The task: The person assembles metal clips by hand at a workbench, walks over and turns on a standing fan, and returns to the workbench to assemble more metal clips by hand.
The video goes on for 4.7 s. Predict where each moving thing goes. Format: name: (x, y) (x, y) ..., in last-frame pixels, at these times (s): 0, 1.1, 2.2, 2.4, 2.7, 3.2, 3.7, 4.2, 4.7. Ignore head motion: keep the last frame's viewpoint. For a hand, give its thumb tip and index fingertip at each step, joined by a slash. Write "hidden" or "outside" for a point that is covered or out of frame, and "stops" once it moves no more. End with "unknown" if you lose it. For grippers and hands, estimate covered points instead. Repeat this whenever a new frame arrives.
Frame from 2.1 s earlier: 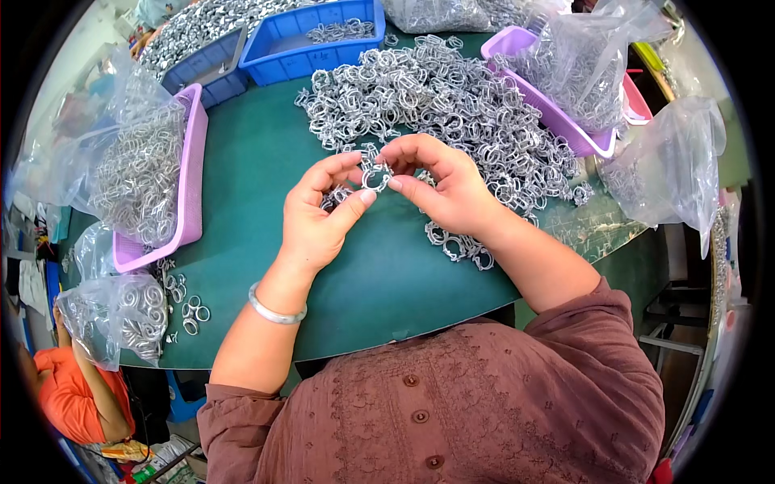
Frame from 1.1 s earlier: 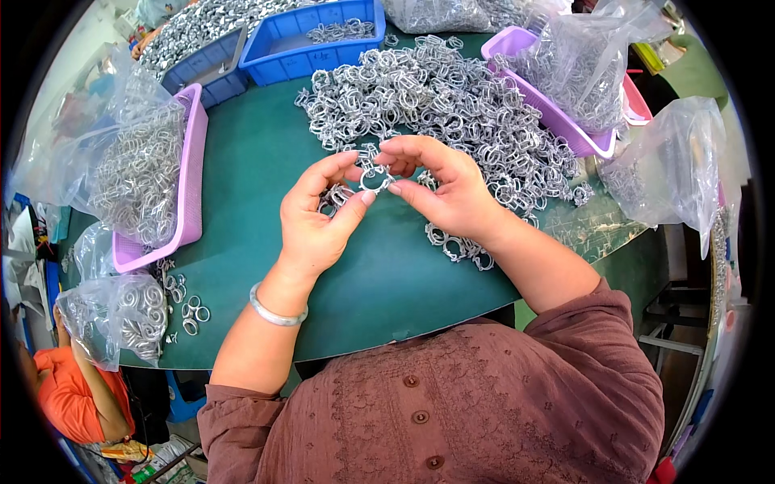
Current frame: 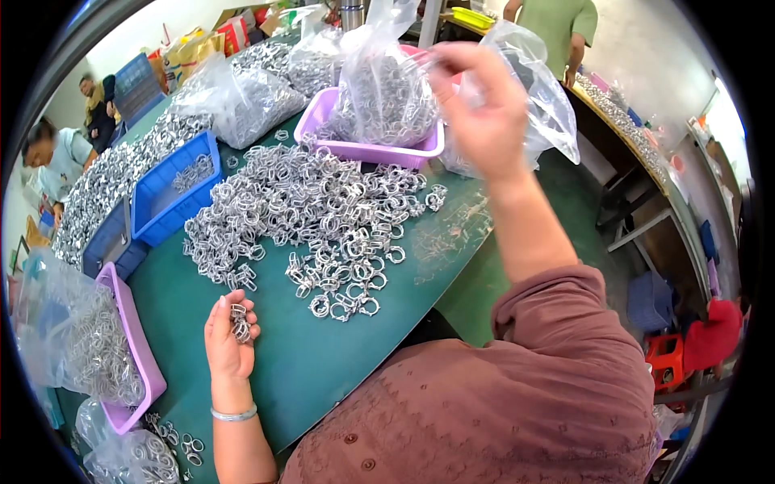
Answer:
silver metal ring clip: hidden hidden (318, 304) (309, 305) (309, 318) (303, 330) (283, 334) (272, 326) (256, 320)
silver metal ring clip: hidden hidden (336, 311) (336, 311) (336, 311) (336, 311) (312, 319) (305, 290) hidden
right hand: (437, 75)/(440, 53) (408, 258)/(401, 244) (354, 310)/(345, 299) (352, 310)/(341, 298) (330, 324)/(312, 298) (319, 336)/(296, 311) (322, 329)/(300, 313) (300, 314)/(285, 304) (265, 320)/(265, 318)

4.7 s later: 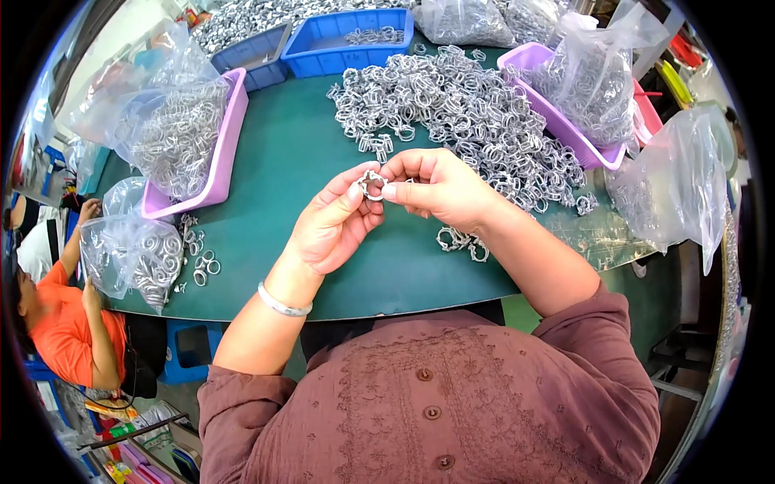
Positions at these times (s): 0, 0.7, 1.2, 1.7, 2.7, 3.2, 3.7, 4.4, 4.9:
silver metal ring clip: (372, 185) (380, 181) (385, 187) (385, 189) (389, 184) hidden hidden hidden hidden
left hand: (352, 188)/(371, 164) (366, 184)/(383, 167) (369, 190)/(386, 175) (372, 193)/(391, 178) (380, 189)/(387, 186) (368, 199)/(376, 187) (377, 209)/(383, 196) (377, 195)/(375, 169) (375, 198)/(373, 173)
right hand: (383, 190)/(381, 189) (389, 177)/(388, 181) (394, 184)/(392, 188) (396, 185)/(395, 192) (398, 195)/(396, 187) (690, 122)/(692, 107) (637, 102)/(625, 89) (400, 155)/(383, 156) (401, 175)/(386, 175)

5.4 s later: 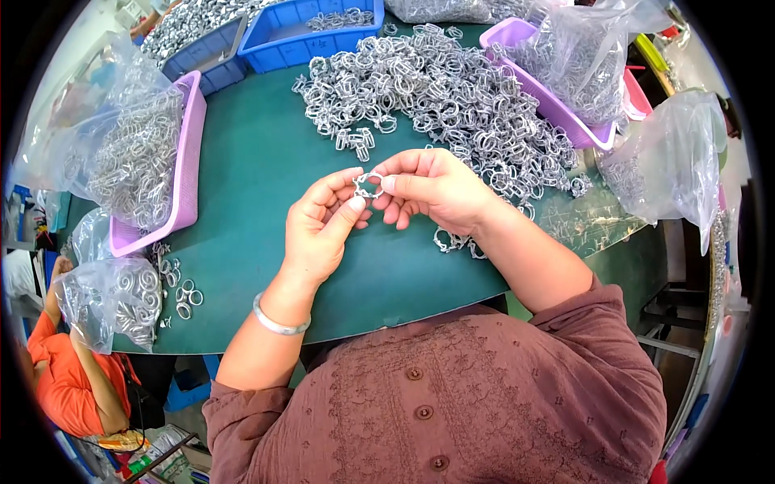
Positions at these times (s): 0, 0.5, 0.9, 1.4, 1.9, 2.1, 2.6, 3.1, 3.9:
silver metal ring clip: (369, 185) (371, 185) (368, 187) (371, 185) (370, 188) (367, 186) (344, 213) (354, 241) (349, 230)
silver metal ring clip: hidden hidden hidden hidden hidden hidden (425, 186) (374, 208) (369, 190)
left hand: (359, 199)/(361, 172) (353, 199)/(361, 170) (351, 190)/(357, 171) (361, 198)/(358, 170) (366, 205)/(361, 170) (359, 200)/(357, 173) (337, 190)/(347, 169) (370, 208)/(374, 200) (347, 185)/(373, 192)
right hand: (385, 182)/(374, 184) (386, 180)/(376, 181) (382, 196)/(369, 184) (385, 194)/(371, 160) (387, 196)/(371, 154) (394, 184)/(377, 147) (434, 180)/(426, 167) (396, 207)/(373, 181) (384, 199)/(372, 180)

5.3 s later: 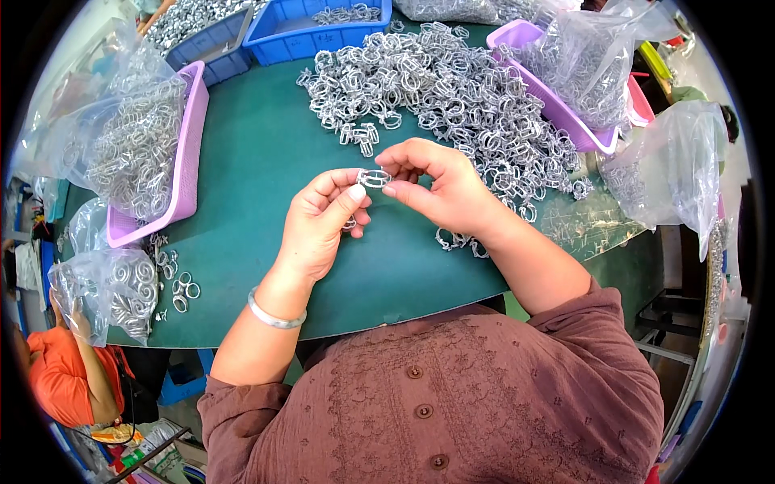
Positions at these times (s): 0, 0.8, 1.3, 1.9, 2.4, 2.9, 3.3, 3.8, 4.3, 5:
silver metal ring clip: (373, 179) (373, 182) (340, 199) hidden hidden hidden hidden hidden hidden hidden
silver metal ring clip: hidden hidden (392, 162) (399, 183) (377, 207) (367, 188) (371, 184) (370, 183) (370, 181) (375, 177)
left hand: (358, 185)/(364, 177) (362, 190)/(372, 174) (330, 181)/(356, 167) (346, 183)/(360, 172) (363, 197)/(382, 191) (351, 191)/(368, 166) (352, 190)/(369, 164) (349, 186)/(369, 166) (351, 186)/(366, 163) (352, 187)/(363, 160)
right hand: (390, 189)/(381, 166) (389, 190)/(382, 166) (437, 144)/(430, 124) (413, 167)/(408, 168) (392, 191)/(385, 176) (387, 202)/(385, 172) (386, 196)/(383, 178) (386, 193)/(381, 175) (390, 191)/(380, 166) (391, 180)/(380, 171)

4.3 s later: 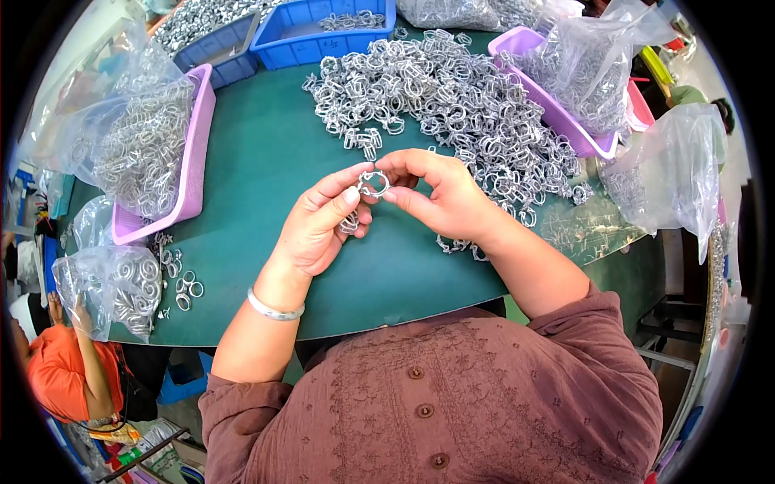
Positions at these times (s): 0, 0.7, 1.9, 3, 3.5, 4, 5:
silver metal ring clip: (373, 184) (377, 181) (353, 181) (347, 209) (355, 209) (355, 210) hidden
right hand: (392, 195)/(383, 170) (393, 183)/(383, 175) (400, 176)/(394, 158) (379, 181)/(377, 175) (386, 178)/(379, 176) (385, 184)/(378, 182) (387, 186)/(379, 167)

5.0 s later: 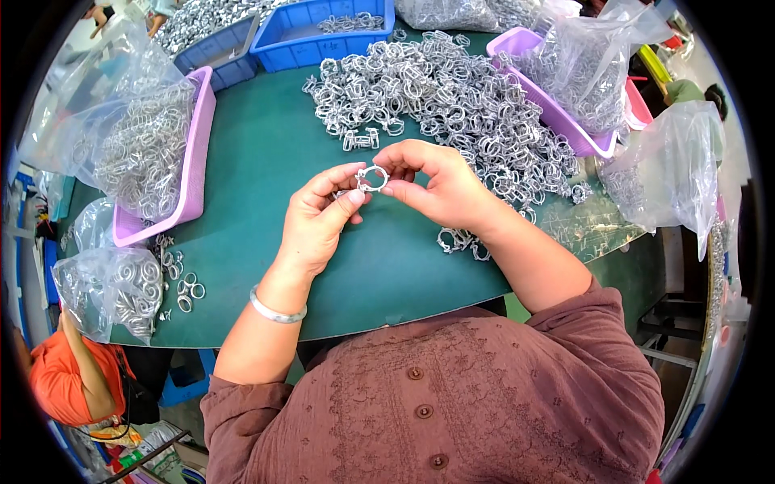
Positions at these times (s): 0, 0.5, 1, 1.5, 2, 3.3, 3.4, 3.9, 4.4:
silver metal ring clip: (372, 179) (369, 179) (345, 178) (343, 198) hidden hidden hidden hidden hidden
silver metal ring clip: hidden hidden hidden (418, 158) (364, 180) (371, 184) (374, 183) (372, 182) (366, 176)
left hand: (360, 193)/(362, 167) (360, 192)/(367, 169) (337, 186)/(353, 161) (324, 177)/(343, 171) (360, 187)/(375, 199) (373, 203)/(364, 177) (376, 203)/(366, 177) (370, 197)/(370, 185) (365, 195)/(362, 175)
right hand: (388, 187)/(380, 168) (386, 187)/(380, 169) (409, 152)/(400, 141) (433, 163)/(429, 157) (383, 195)/(384, 184) (388, 182)/(376, 171) (389, 180)/(378, 168) (392, 183)/(376, 157) (402, 166)/(383, 139)

